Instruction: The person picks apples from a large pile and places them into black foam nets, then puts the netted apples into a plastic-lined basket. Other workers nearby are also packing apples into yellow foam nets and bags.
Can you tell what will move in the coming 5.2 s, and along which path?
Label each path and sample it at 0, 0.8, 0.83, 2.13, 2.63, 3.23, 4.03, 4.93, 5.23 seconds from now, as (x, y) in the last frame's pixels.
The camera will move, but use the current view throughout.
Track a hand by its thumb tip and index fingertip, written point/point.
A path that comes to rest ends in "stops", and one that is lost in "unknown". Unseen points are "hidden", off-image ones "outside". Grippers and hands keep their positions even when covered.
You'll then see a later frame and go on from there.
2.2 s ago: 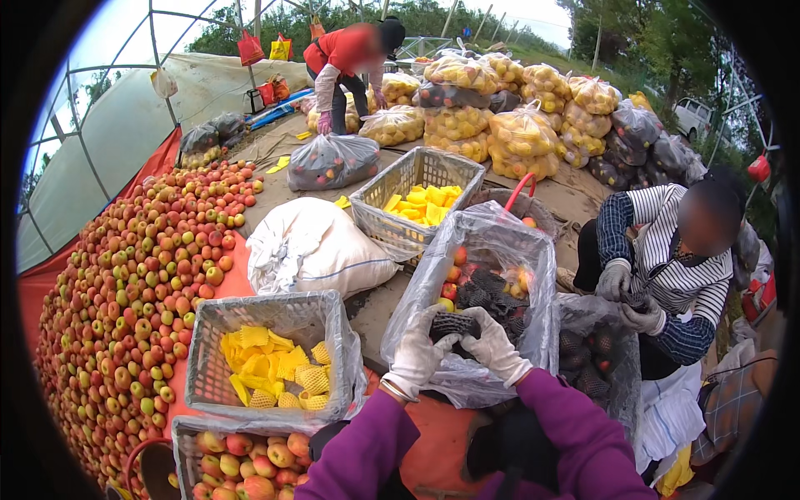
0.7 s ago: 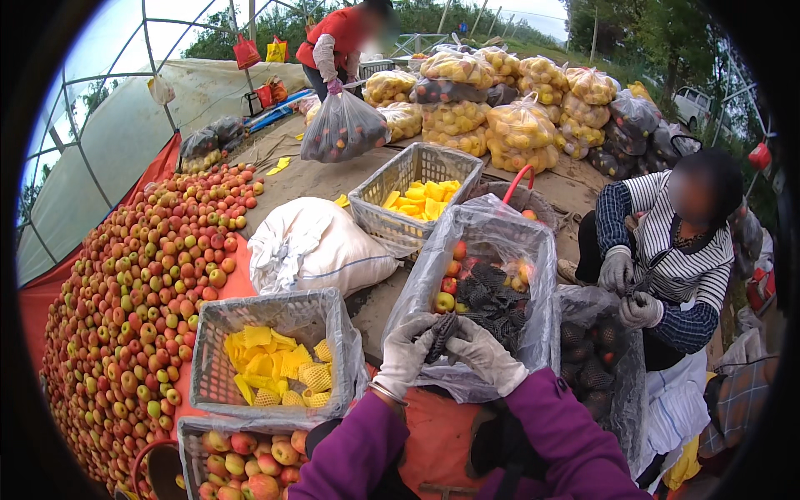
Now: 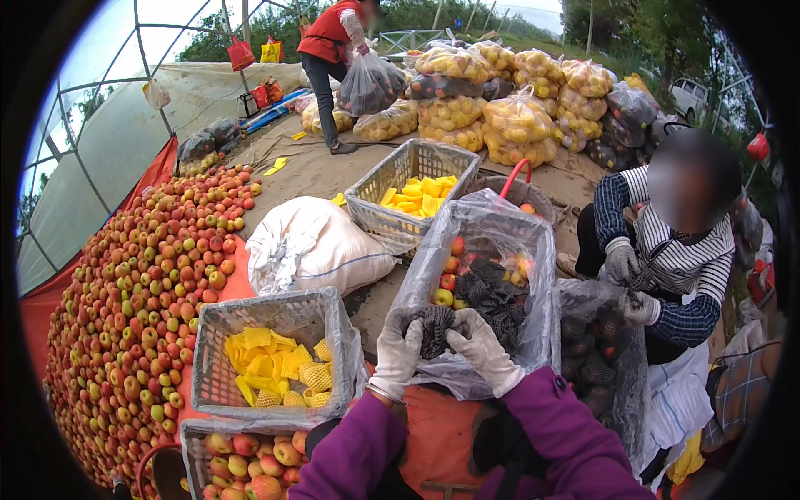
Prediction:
black foam net: (434, 329) (423, 333) (425, 333) (444, 329) (441, 321) (436, 331) (441, 340) (433, 333) (401, 310)
left hand: (419, 322)/(415, 312) (402, 327)/(396, 319) (404, 330)/(399, 321) (442, 334)/(438, 326) (408, 317)/(425, 310) (435, 333)/(446, 321) (429, 351)/(443, 331) (428, 361)/(439, 332) (406, 330)/(403, 301)
right hand: (446, 333)/(449, 323) (466, 314)/(459, 302) (461, 321)/(453, 307) (460, 326)/(460, 317) (477, 312)/(475, 305) (465, 320)/(463, 313) (459, 330)/(460, 313) (454, 338)/(448, 326) (462, 318)/(456, 314)

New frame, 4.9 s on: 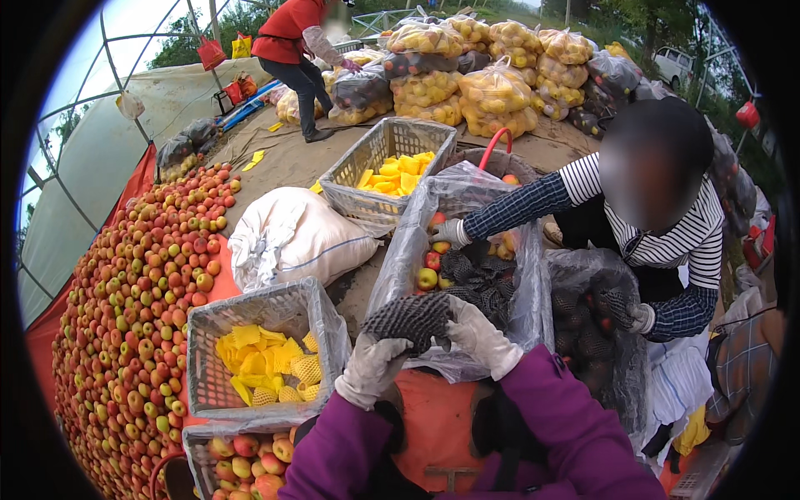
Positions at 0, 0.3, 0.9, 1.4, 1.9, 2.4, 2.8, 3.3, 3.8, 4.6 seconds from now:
black foam net: (410, 320) (371, 300) (383, 304) (368, 296) (371, 294) (406, 301) (412, 329) (390, 315) (407, 316) (417, 333)
red-yellow apple: hidden hidden hidden (433, 273) (401, 306) (406, 324) (392, 349) (389, 316) (407, 319) (417, 334)
left hand: (407, 350)/(416, 319) (378, 321)/(373, 291) (393, 342)/(392, 340) (376, 335)/(376, 334) (389, 328)/(391, 311) (402, 334)/(409, 299) (373, 362)/(406, 315) (396, 319)/(376, 290) (389, 320)/(391, 289) (425, 330)/(414, 325)
right hand: (433, 325)/(426, 311) (440, 302)/(436, 297) (420, 305)/(421, 298) (435, 274)/(431, 266) (400, 314)/(407, 275) (435, 300)/(414, 283) (409, 369)/(384, 325) (412, 342)/(404, 327) (411, 318)/(408, 288) (411, 351)/(424, 298)

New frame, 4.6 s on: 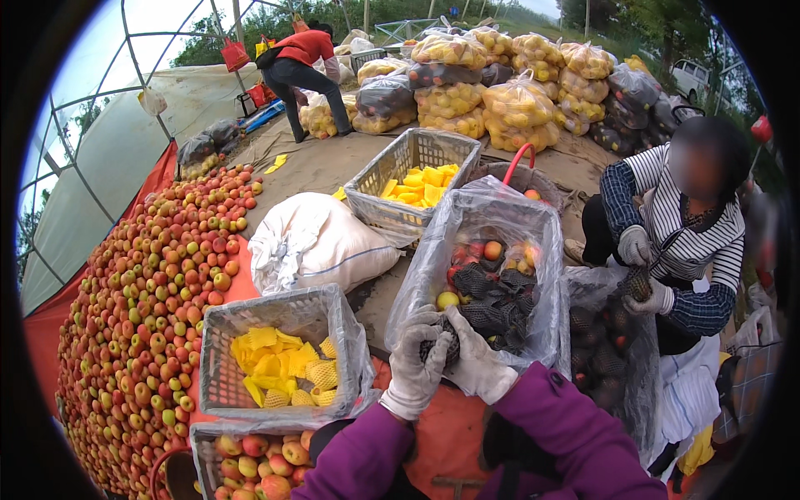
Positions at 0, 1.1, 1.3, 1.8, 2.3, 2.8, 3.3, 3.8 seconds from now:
black foam net: (439, 343) (600, 377) hidden hidden hidden hidden hidden hidden
red-yellow apple: (439, 344) (600, 377) hidden hidden hidden hidden hidden hidden
black foam net: hidden (483, 315) (483, 315) (473, 307) (459, 344) (441, 359) (467, 362) (467, 387)
left hand: (448, 340)/(437, 334) (488, 390)/(495, 378) (485, 396)/(489, 382) (467, 335)/(459, 311) (440, 329)/(438, 321) (419, 322)/(422, 318) (439, 372)/(464, 343) (457, 389)/(483, 364)
right hand: (431, 360)/(446, 308) (595, 372)/(601, 360) (516, 328)/(517, 319) (483, 305)/(482, 293) (471, 313)/(451, 304) (457, 344)/(442, 336) (453, 362)/(443, 345) (449, 360)/(433, 350)

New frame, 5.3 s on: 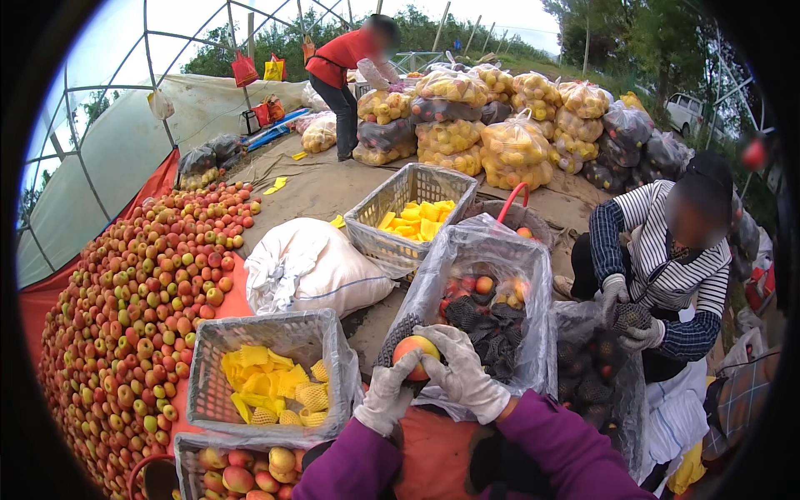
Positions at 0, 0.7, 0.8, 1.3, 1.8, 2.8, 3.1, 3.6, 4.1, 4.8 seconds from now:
black foam net: (400, 343) (437, 379) (438, 381) (420, 354) (428, 366) (477, 379) (576, 394) hidden hidden hidden
yellow-green apple with red blush: (415, 357) (411, 395) (411, 398) (414, 357) (427, 367) (478, 379) (575, 395) hidden hidden hidden
black foam net: hidden hidden hidden hidden hidden hidden hidden hidden (477, 327) (466, 387)
left hand: (411, 352)/(422, 342) (395, 396)/(428, 362) (397, 398)/(431, 365) (415, 360)/(403, 333) (420, 368)/(413, 333) (477, 383)/(487, 367) (483, 387)/(496, 366) (423, 352)/(425, 334) (427, 351)/(430, 338) (453, 391)/(448, 378)
right hand: (422, 361)/(424, 329) (436, 404)/(412, 377) (443, 390)/(423, 370) (423, 395)/(424, 378) (428, 380)/(436, 341) (475, 368)/(462, 350) (581, 376)/(579, 375) (527, 362)/(530, 351) (480, 326)/(481, 322) (465, 369)/(452, 363)

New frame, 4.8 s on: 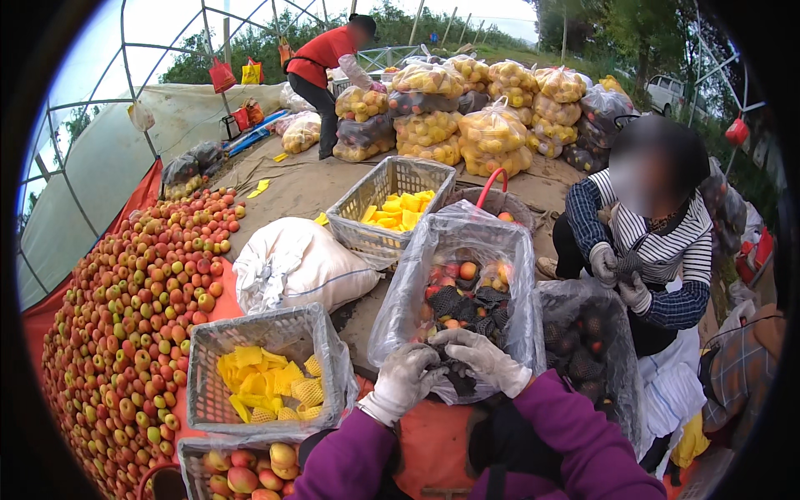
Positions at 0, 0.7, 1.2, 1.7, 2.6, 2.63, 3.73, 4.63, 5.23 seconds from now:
black foam net: (452, 366) (470, 367) (458, 379) (414, 342) (399, 330) (404, 331) (429, 350) (408, 344) (440, 342)
red-orange apple: hidden hidden hidden hidden (446, 300) (441, 308) (416, 374) (407, 347) (439, 345)
left hand: (441, 371)/(435, 358) (449, 384)/(458, 373) (433, 383)/(454, 364) (402, 353)/(414, 337) (389, 324)/(403, 316) (392, 325)/(406, 315) (419, 382)/(427, 345) (415, 351)/(405, 319) (452, 353)/(443, 332)
right hand: (450, 349)/(438, 344) (457, 354)/(450, 344) (440, 345)/(426, 342) (424, 330)/(419, 322) (435, 316)/(448, 283) (428, 326)/(441, 288) (440, 364)/(431, 342) (431, 345)/(442, 310) (435, 339)/(433, 316)

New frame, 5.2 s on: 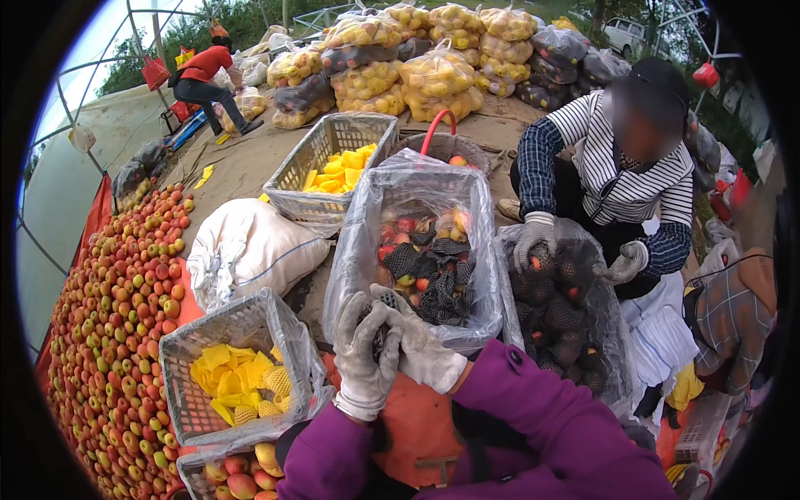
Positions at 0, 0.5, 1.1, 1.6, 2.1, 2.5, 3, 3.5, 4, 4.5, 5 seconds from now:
black foam net: (384, 322) (428, 320) (546, 353) hidden hidden hidden hidden hidden hidden hidden hidden
red-orange apple: (384, 325) (482, 345) (546, 353) hidden hidden hidden hidden hidden hidden hidden hidden
black foam net: hidden hidden (400, 308) (392, 311) (364, 293) (347, 351) (331, 348) (342, 338) (361, 319) (355, 332) (356, 364)
left hand: (399, 335)/(383, 312) (446, 363)/(456, 351) (448, 398)/(446, 387) (444, 386)/(439, 374) (373, 317)/(352, 291) (353, 334)/(349, 313) (326, 321)/(333, 307) (331, 323)/(336, 306) (314, 312)/(336, 318) (333, 321)/(338, 318) (341, 327)/(349, 320)
right hand: (378, 318)/(375, 291) (421, 358)/(422, 315) (539, 338)/(547, 322) (390, 309)/(399, 303) (372, 296)/(374, 282) (376, 332)/(364, 314) (378, 327)/(365, 319) (379, 321)/(373, 311) (389, 300)/(392, 286) (381, 318)/(387, 301) (376, 326)/(355, 321)

